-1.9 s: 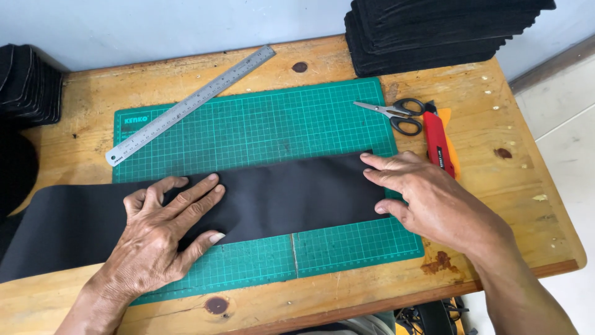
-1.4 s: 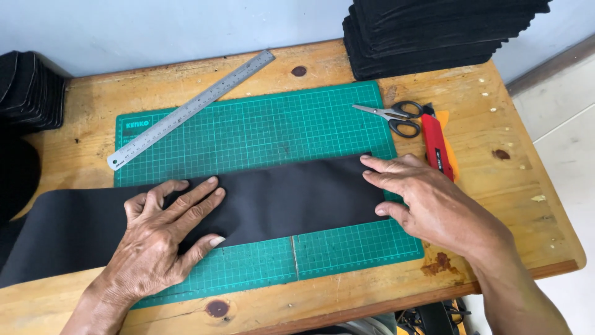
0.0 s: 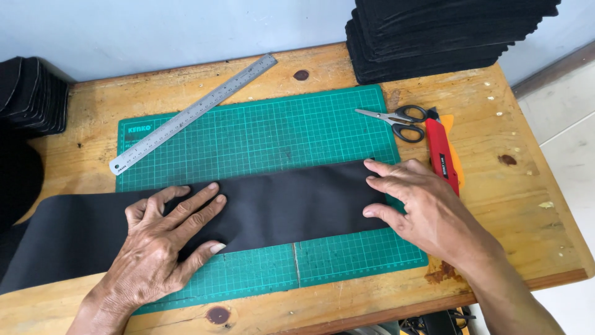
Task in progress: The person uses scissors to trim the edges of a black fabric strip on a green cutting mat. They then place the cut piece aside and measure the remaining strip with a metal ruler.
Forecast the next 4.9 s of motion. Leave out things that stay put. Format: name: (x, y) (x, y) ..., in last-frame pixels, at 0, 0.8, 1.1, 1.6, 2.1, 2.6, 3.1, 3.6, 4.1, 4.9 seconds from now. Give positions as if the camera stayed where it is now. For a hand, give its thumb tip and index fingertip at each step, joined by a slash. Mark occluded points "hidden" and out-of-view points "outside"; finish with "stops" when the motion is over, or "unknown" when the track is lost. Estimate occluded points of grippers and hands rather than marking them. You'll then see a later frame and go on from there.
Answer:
metal ruler: (195, 113) (195, 113) (195, 113) (195, 113) (195, 113) (195, 113) (195, 113) (195, 113) (191, 113) (217, 191)
black fabric strip: (239, 213) (240, 214) (242, 213) (240, 213) (234, 215) (233, 216) (228, 218) (222, 219) (225, 220) (206, 224)
left hand: (218, 247)/(222, 200) (219, 246)/(222, 200) (219, 246)/(223, 200) (220, 247)/(223, 200) (217, 249)/(220, 201) (218, 235)/(216, 203) (217, 237)/(217, 204) (213, 237)/(211, 206) (213, 239)/(212, 211) (213, 238)/(210, 215)
right hand: (366, 215)/(365, 180) (367, 213)/(367, 176) (370, 213)/(367, 178) (383, 220)/(370, 180) (387, 222)/(372, 181) (387, 220)/(372, 180) (357, 219)/(352, 174) (276, 243)/(272, 206) (226, 118)/(224, 111) (211, 195)/(217, 188)

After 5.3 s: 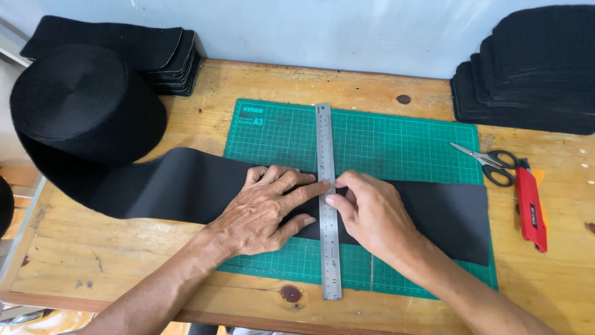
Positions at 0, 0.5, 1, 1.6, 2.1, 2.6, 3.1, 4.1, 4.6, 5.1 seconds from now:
metal ruler: (327, 194) (313, 193) (302, 195) stops
black fabric strip: (314, 207) (298, 209) (285, 203) (284, 207) (284, 206) (284, 207) (283, 207) (284, 213) stops
left hand: (312, 218)/(325, 191) (311, 230)/(314, 199) (300, 231)/(305, 189) (298, 232)/(305, 176) (298, 232)/(305, 176) (299, 230)/(305, 175) (298, 229)/(305, 174) (296, 241)/(305, 177) stops
right hand: (331, 195)/(335, 185) (415, 226)/(422, 200) (408, 231)/(421, 201) (410, 233)/(423, 200) stops

